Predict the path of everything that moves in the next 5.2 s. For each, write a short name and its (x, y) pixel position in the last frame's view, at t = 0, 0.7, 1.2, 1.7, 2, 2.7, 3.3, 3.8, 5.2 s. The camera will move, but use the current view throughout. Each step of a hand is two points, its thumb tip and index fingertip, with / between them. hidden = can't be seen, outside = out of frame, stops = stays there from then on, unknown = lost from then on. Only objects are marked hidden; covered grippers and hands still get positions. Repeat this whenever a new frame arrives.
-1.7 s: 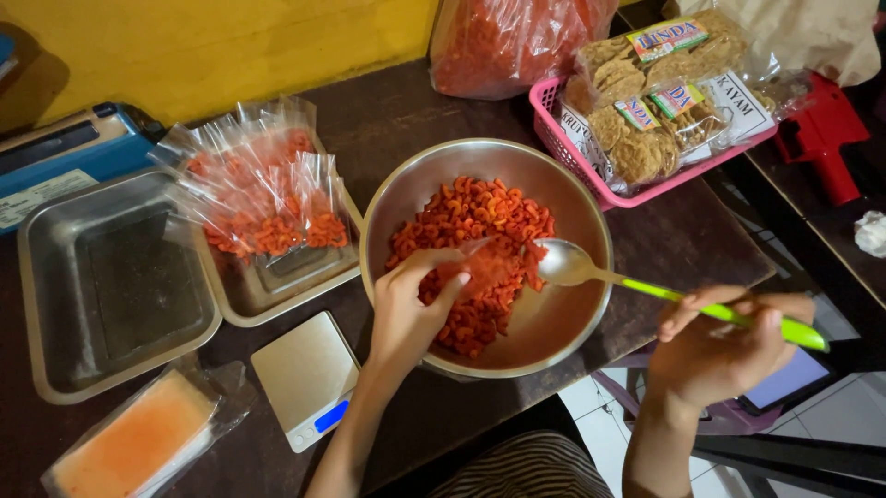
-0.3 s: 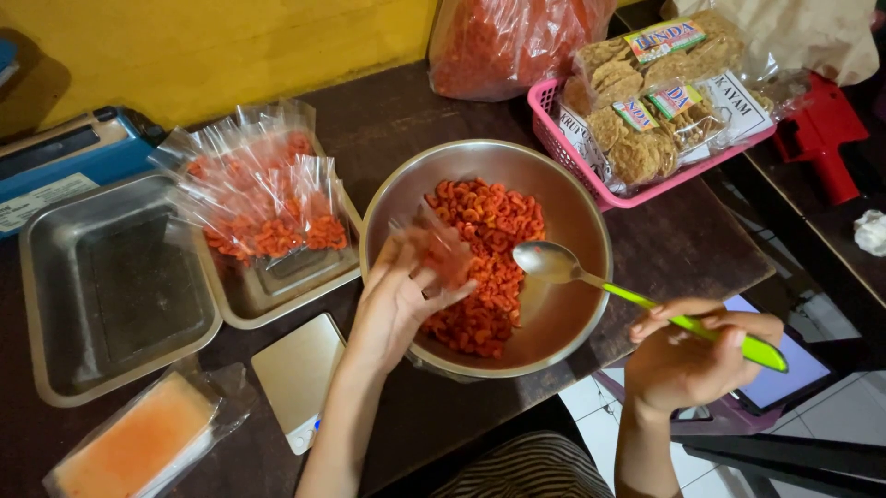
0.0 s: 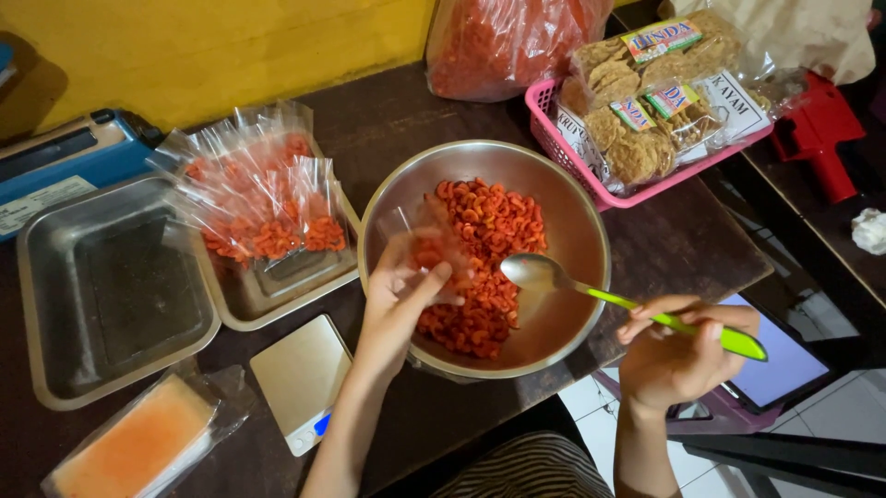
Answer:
metal spoon with green handle: (616, 300) (589, 301) (600, 305) (656, 282) (628, 282) (646, 290) (583, 302) (660, 293) (591, 309)
small clear plastic bag: (432, 252) (443, 261) (443, 258) (472, 274) (476, 285) (469, 279) (466, 280) (474, 281) (459, 276)
left hand: (447, 270)/(440, 234) (475, 288)/(463, 255) (465, 260)/(471, 276) (484, 290)/(481, 266) (491, 302)/(494, 280) (485, 293)/(482, 273) (491, 294)/(481, 271) (485, 295)/(482, 284) (486, 287)/(475, 268)
right hand: (706, 317)/(688, 321) (624, 277)/(611, 289) (668, 269)/(657, 278) (794, 305)/(764, 310) (752, 313)/(731, 315) (772, 338)/(747, 334) (631, 267)/(619, 275) (785, 304)/(761, 308) (651, 276)/(639, 284)

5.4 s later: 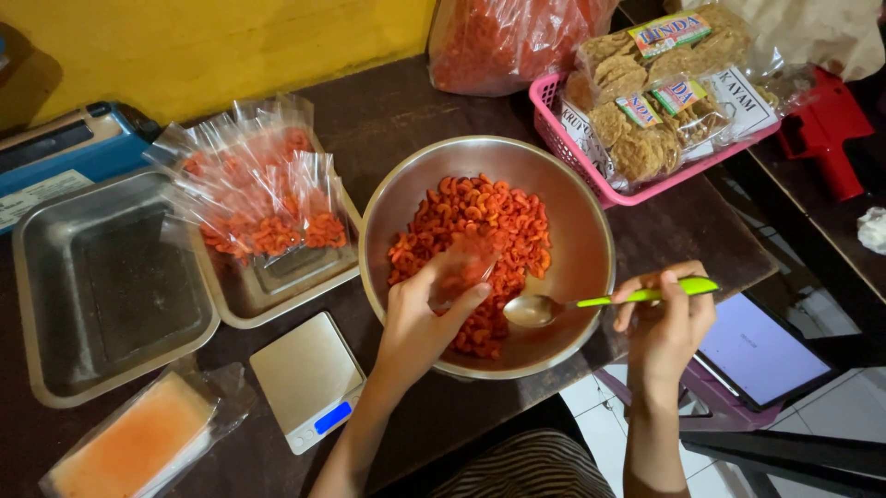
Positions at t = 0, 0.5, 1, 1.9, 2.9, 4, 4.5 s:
metal spoon with green handle: (598, 302) (590, 306) (587, 311) (645, 270) (608, 294) (629, 298) (647, 269)
small clear plastic bag: (464, 268) (464, 264) (465, 266) (479, 272) (463, 271) (457, 271) (480, 276)
left hand: (493, 291)/(473, 261) (494, 283)/(474, 251) (491, 288)/(476, 257) (492, 301)/(479, 253) (490, 275)/(478, 260) (424, 261)/(463, 249) (496, 298)/(481, 263)
right hand: (673, 271)/(659, 278) (652, 271)/(640, 280) (646, 276)/(636, 287) (771, 296)/(754, 297) (664, 283)/(651, 289) (718, 274)/(706, 292) (776, 323)/(756, 312)

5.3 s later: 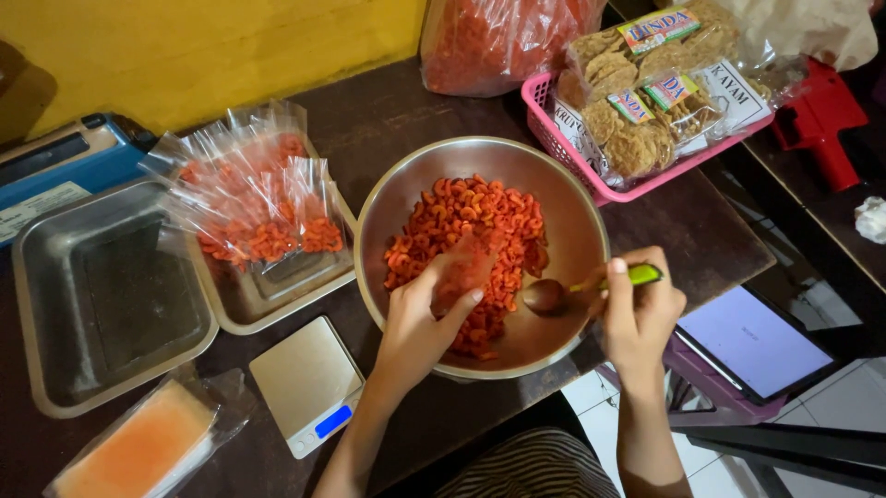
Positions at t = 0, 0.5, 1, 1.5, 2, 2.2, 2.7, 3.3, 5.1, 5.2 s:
metal spoon with green handle: (584, 286) (587, 294) (641, 276) (609, 270) (588, 293) (571, 298) (616, 294) (604, 275) (413, 264) (413, 264)
small clear plastic bag: (464, 273) (457, 268) (465, 274) (473, 278) (461, 271) (461, 272) (463, 270) (471, 278) (270, 361) (241, 391)
left hand: (484, 288)/(466, 250) (480, 291)/(464, 259) (477, 298)/(471, 258) (486, 302)/(468, 258) (480, 296)/(462, 251) (480, 293)/(464, 247) (478, 293)/(472, 256) (483, 302)/(474, 262) (326, 340)/(328, 317) (296, 367)/(297, 345)
right hand: (615, 258)/(607, 267) (650, 258)/(634, 264) (761, 269)/(741, 283) (722, 319)/(714, 306) (632, 261)/(619, 272) (618, 265)/(607, 271) (708, 261)/(693, 280) (715, 318)/(702, 320) unknown

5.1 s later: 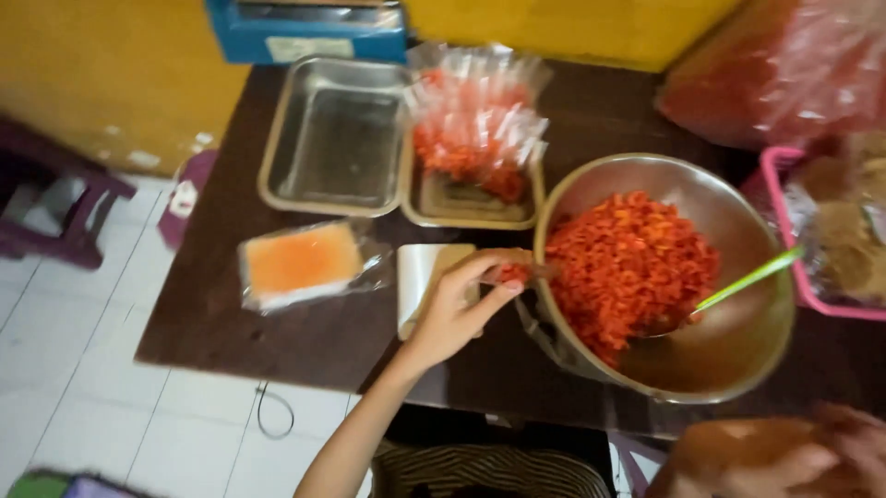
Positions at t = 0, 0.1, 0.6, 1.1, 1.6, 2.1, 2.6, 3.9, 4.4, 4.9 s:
small clear plastic bag: (512, 274) (469, 282) (412, 270) (426, 262) (426, 262) (426, 262) (426, 262) (426, 262) (426, 262) (476, 236)
left hand: (521, 285)/(532, 266) (478, 290)/(489, 273) (424, 287)/(427, 253) (396, 270)/(407, 258) (400, 267)/(405, 260) (402, 271)/(407, 264) (406, 277)/(414, 271) (410, 285)/(414, 275) (410, 290)/(413, 280) (454, 264)/(455, 260)

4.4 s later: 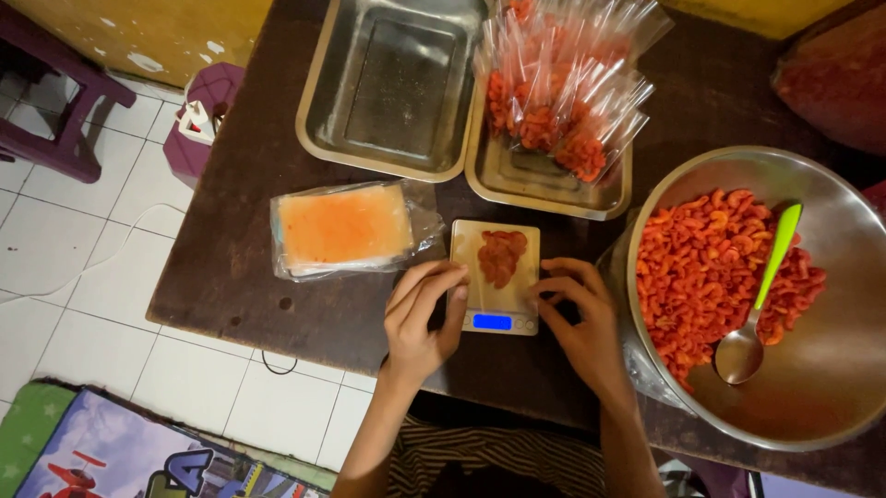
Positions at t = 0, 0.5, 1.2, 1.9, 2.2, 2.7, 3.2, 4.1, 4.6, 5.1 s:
small clear plastic bag: (500, 260) (561, 233) (575, 108) (570, 89) (570, 91) (572, 93) (559, 98) stops
small clear plastic bag: hidden hidden hidden hidden hidden hidden hidden hidden (449, 177) (609, 250)
left hand: (461, 282)/(467, 271) (522, 262)/(523, 257) (538, 169)/(544, 156) (554, 173)/(551, 149) (554, 172)/(544, 155) (550, 170)/(541, 160) (540, 173)/(543, 157) (372, 210)/(374, 205) (373, 210)/(367, 198) (614, 275)/(577, 187)
right hand: (536, 297)/(532, 292) (580, 226)/(578, 232) (558, 118)/(581, 90) (559, 142)/(548, 136) (558, 143)/(550, 140) (561, 150)/(553, 150) (540, 140)/(537, 136) (415, 199)/(422, 177) (485, 168)/(483, 144) (635, 264)/(655, 229)

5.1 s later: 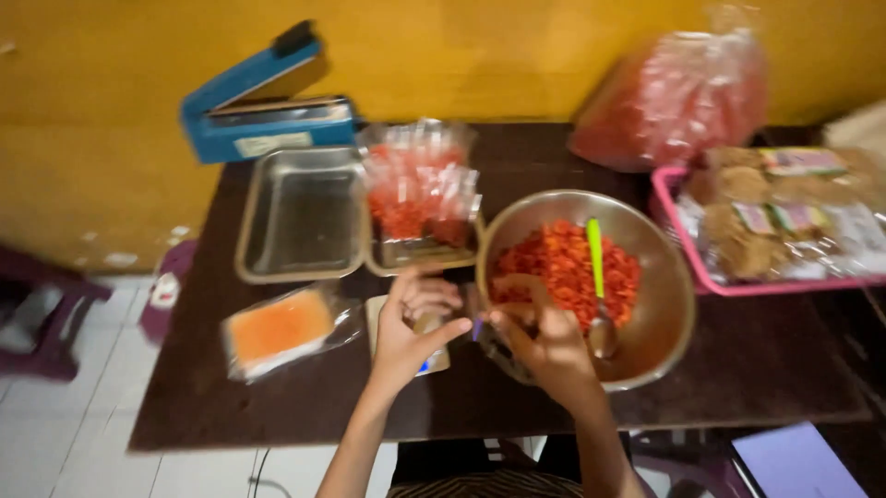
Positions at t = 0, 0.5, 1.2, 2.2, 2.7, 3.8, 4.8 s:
metal spoon with green handle: (599, 290) (599, 290) (599, 301) (718, 328) (722, 364) (634, 427) (659, 390)
small clear plastic bag: (468, 310) (551, 288) (559, 301) (558, 333) (571, 328) (556, 318) (555, 324)
left hand: (476, 327)/(431, 273) (549, 288)/(547, 287) (559, 303)/(554, 301) (568, 314)/(568, 320) (568, 320)/(564, 330) (547, 300)/(544, 312) (545, 305)/(546, 311)
right hand: (490, 315)/(494, 286) (582, 270)/(590, 264) (568, 278)/(585, 279) (697, 322)/(711, 333) (734, 359)/(745, 374) (627, 480)/(620, 460) (610, 434)/(606, 426)

